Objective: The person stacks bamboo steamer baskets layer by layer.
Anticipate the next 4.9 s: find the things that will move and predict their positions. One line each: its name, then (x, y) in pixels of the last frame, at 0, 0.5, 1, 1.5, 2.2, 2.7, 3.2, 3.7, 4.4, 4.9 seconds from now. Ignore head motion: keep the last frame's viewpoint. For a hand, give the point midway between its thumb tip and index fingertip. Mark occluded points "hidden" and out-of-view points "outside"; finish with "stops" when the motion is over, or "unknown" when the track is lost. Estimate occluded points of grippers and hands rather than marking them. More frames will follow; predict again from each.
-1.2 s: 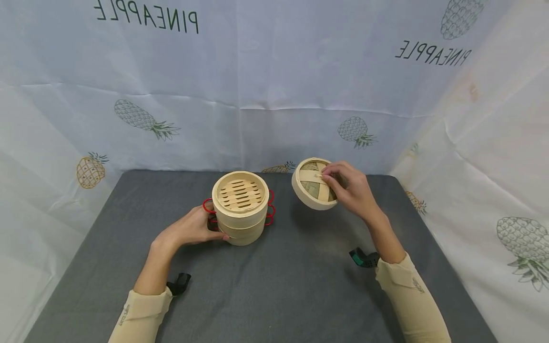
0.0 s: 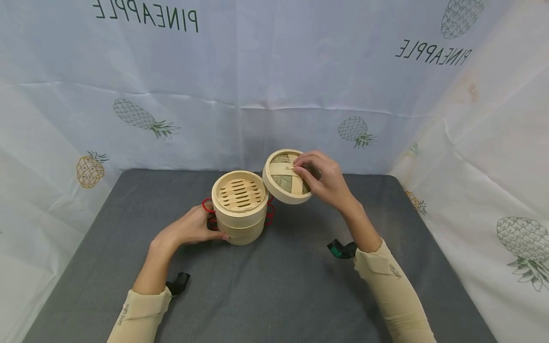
round woven bamboo steamer lid: (288, 176) (279, 175) (268, 176) (258, 178) (244, 184) (239, 186) stops
right hand: (295, 169) (286, 168) (275, 170) (262, 173) (247, 177) (241, 179) stops

